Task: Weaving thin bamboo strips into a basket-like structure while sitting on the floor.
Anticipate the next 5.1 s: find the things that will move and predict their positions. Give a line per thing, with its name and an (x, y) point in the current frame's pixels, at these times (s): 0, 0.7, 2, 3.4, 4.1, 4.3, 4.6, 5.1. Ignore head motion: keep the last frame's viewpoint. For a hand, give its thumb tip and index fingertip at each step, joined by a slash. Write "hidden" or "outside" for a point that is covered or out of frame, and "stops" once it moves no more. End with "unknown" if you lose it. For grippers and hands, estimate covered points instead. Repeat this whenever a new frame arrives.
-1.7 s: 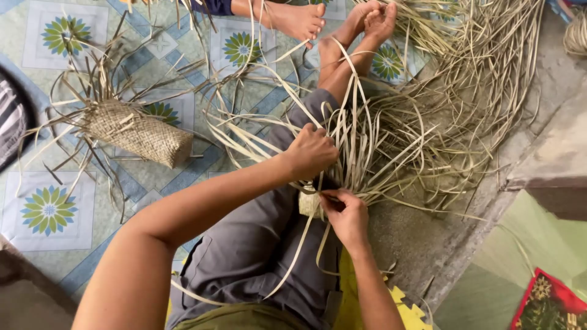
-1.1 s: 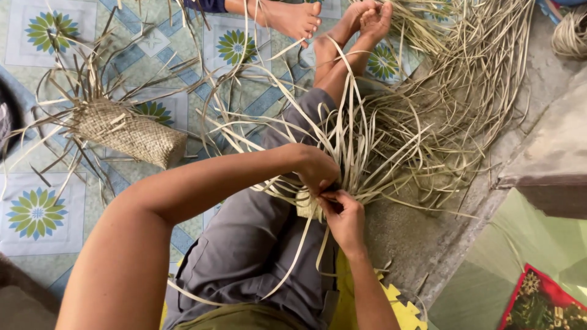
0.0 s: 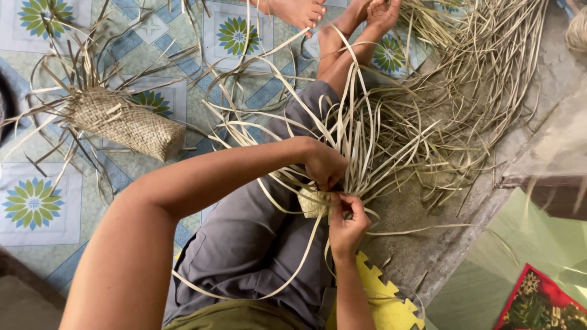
left hand: (317, 192)/(319, 191) (324, 195)/(321, 195) (318, 191)/(318, 188) (319, 193)/(322, 186) (310, 201)/(308, 208) (312, 201)/(316, 204) (317, 166)/(316, 170) (334, 162)/(329, 166)
right hand: (332, 193)/(333, 196) (335, 198)/(335, 201) (322, 192)/(322, 195) (322, 190)/(319, 186) (321, 191)/(321, 192) stops

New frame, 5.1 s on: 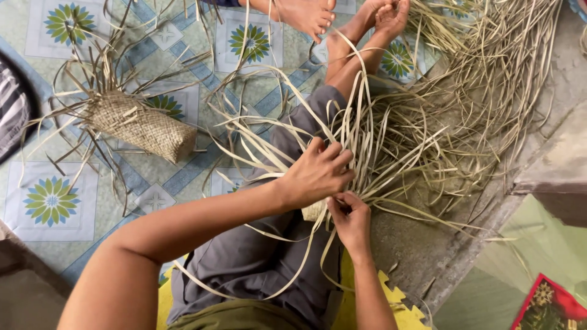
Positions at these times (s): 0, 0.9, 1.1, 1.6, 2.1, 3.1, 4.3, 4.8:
left hand: (346, 171)/(340, 174) (318, 208)/(317, 216) (312, 208)/(312, 218) (227, 275)/(230, 269) (288, 234)/(294, 223) (285, 83)/(279, 81) (327, 205)/(328, 196) (325, 200)/(326, 199)
right hand: (330, 198)/(329, 200) (327, 199)/(326, 200) (322, 201)/(322, 200) (332, 197)/(335, 196) (326, 196)/(329, 194) (316, 197)/(320, 194) (332, 193)/(334, 193) (341, 199)/(337, 197)

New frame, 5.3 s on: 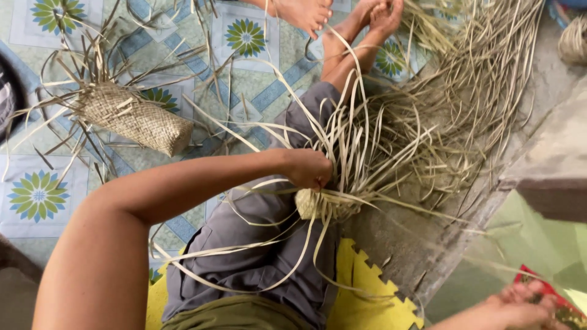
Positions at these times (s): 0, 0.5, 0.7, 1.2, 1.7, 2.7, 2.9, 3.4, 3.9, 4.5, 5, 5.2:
small half-woven basket with long loose pale strips: (321, 198) (317, 197) (320, 195) (320, 197) (320, 194) (311, 198) (309, 202) (313, 200) (312, 201) (314, 207) stops
left hand: (314, 185)/(305, 189) (327, 191)/(327, 192) (329, 190)/(329, 187) (328, 186)/(327, 184) (320, 203)/(322, 200) (316, 157)/(317, 161) (324, 167)/(323, 173) (303, 207)/(299, 213) (297, 215)/(297, 206) (322, 206)/(325, 201) (320, 198)/(316, 198) (323, 202)/(321, 201)
right hand: (554, 300)/(562, 295) (316, 195)/(323, 205) (329, 192)/(329, 196) (327, 194)/(326, 195) (323, 194)/(320, 193) (313, 198)/(316, 198) (308, 202)/(313, 201) (314, 198)/(314, 200) (309, 202)/(314, 200) (314, 202)/(316, 203) (328, 208)/(331, 202) (330, 209)/(331, 207)

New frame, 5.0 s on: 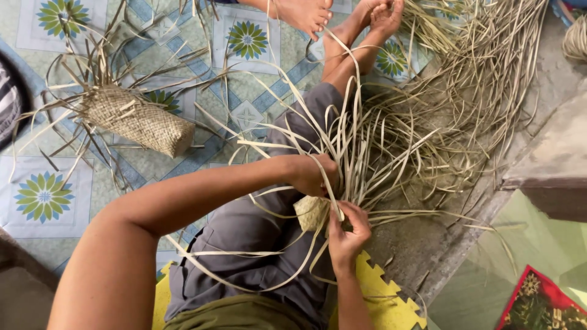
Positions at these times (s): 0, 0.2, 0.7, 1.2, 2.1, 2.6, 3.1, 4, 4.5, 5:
left hand: (324, 198)/(320, 198) (327, 201)/(325, 200) (324, 200)/(325, 203) (329, 206)/(327, 208) (335, 199)/(331, 198) (337, 197)/(336, 199) (327, 216)/(328, 218) (327, 200)/(324, 201) (340, 186)/(333, 192) (320, 211)/(314, 218)
right hand: (331, 207)/(335, 202) (334, 209)/(335, 207) (389, 207)/(388, 207) (357, 213)/(383, 190) (333, 207)/(330, 205) (337, 209)/(335, 210) (334, 207)/(333, 207) (331, 210)/(330, 204) (328, 211)/(327, 212) (328, 209)/(327, 210)

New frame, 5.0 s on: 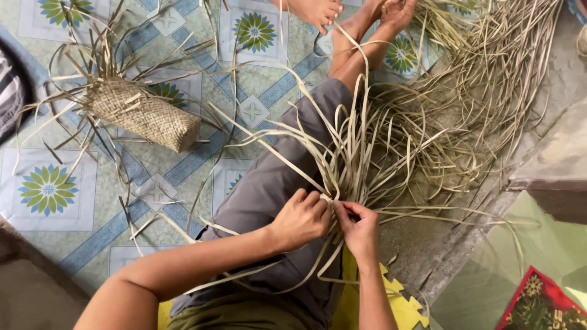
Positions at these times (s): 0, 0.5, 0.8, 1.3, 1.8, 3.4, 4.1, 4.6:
left hand: (326, 208)/(321, 215) (335, 216)/(335, 209) (332, 214)/(326, 203) (383, 236)/(379, 234) (334, 144)/(335, 132) (337, 213)/(328, 205) (346, 201)/(343, 197) (348, 199)/(345, 197)
right hand: (334, 205)/(333, 206) (333, 206)/(336, 201) (332, 203)/(335, 199) (333, 203)/(333, 205) (341, 203)/(339, 200) (416, 239)/(439, 226) (346, 211)/(346, 212) (347, 208)/(346, 210)

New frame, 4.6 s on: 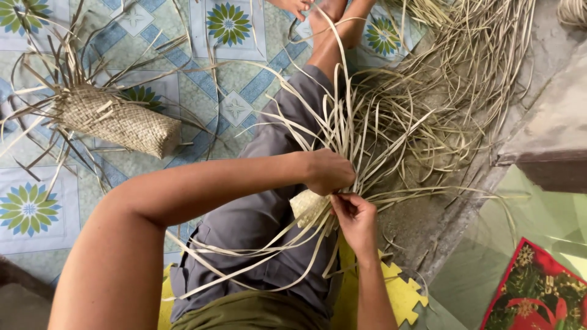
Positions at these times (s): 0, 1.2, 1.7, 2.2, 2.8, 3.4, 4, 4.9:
left hand: (332, 189)/(330, 186) (294, 277)/(284, 279) (319, 218)/(311, 221) (340, 184)/(341, 193) (319, 203)/(313, 205) (315, 197)/(317, 201) (331, 199)/(319, 196) (333, 204)/(336, 198)
right hand: (332, 198)/(332, 200) (328, 198)/(327, 195) (326, 199)/(325, 200) (321, 205)/(325, 209) (324, 202)/(325, 204) (325, 201)/(325, 199) (317, 201)/(321, 200) (343, 205)/(341, 208)

